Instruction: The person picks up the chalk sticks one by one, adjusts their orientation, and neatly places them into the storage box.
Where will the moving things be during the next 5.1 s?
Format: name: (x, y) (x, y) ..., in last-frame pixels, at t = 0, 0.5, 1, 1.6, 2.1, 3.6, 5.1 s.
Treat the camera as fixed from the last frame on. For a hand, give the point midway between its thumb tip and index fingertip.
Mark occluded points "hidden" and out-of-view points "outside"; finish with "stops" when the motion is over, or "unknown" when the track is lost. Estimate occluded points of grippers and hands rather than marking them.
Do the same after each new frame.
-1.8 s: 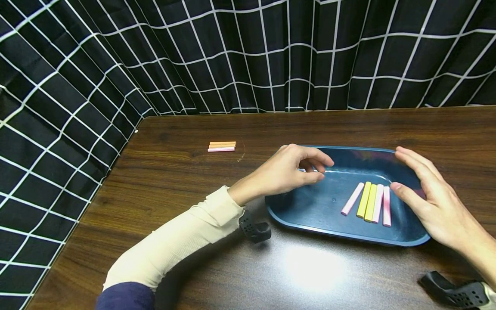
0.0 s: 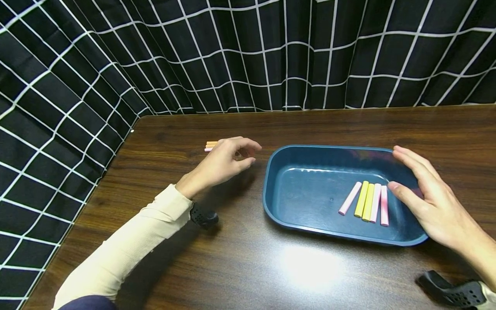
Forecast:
pink chalk stick: (215, 150) (215, 150) (215, 150) (220, 149) (220, 149) (219, 157) (242, 156)
left hand: (267, 155) (250, 154) (242, 152) (238, 151) (237, 152) (238, 157) (260, 154)

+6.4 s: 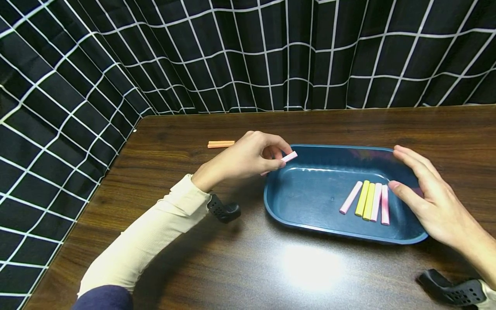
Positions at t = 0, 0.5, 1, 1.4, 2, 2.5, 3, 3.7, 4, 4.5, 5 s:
pink chalk stick: (281, 163) (294, 167) (305, 170) (312, 174) (324, 179) (334, 186) (339, 192) (346, 198) (349, 199) stops
left hand: (294, 159) (307, 162) (318, 165) (325, 167) (334, 171) (343, 176) (347, 181) (351, 185) (354, 185) (349, 180) (332, 169)

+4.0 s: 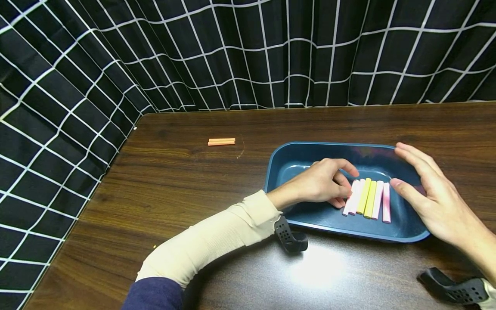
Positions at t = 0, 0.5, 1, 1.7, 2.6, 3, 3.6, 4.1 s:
left hand: (355, 183) (350, 178) (333, 167) (303, 154) (266, 142) (256, 143) (246, 146) (242, 146)

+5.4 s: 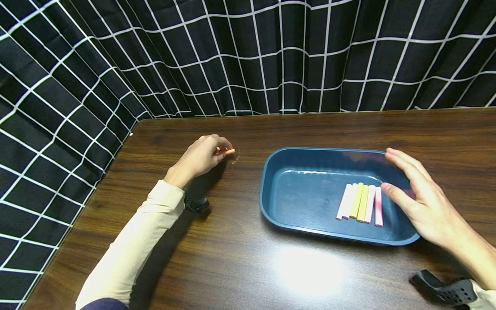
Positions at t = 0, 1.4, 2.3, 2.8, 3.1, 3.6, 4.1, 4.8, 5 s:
orange chalk stick: (222, 154) (254, 151) (286, 157) (299, 163) (308, 169) (318, 177) (321, 187) (329, 192) (329, 197)
left hand: (242, 152) (271, 149) (299, 156) (311, 161) (319, 167) (327, 173) (332, 178) (339, 182) (339, 185)

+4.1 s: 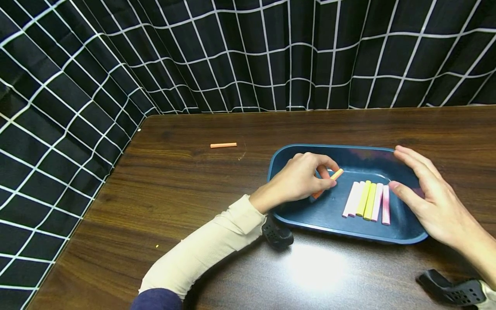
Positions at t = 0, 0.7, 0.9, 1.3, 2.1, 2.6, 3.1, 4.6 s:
orange chalk stick: (328, 184) (336, 190) (336, 195) (337, 192) (344, 199) stops
left hand: (339, 176) (346, 180) (346, 183) (347, 181) (349, 181) (338, 173) (316, 162) (262, 144)

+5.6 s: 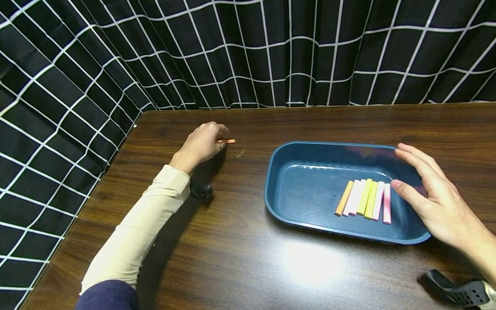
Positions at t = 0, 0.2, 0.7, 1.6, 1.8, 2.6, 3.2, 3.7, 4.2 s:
orange chalk stick: (222, 142) (222, 142) (223, 141) (232, 144) (235, 142) (249, 139) (272, 146) (287, 153) (303, 163)
left hand: (239, 140) (239, 143) (238, 145) (245, 144) (248, 143) (263, 140) (283, 146) (297, 152) (312, 160)

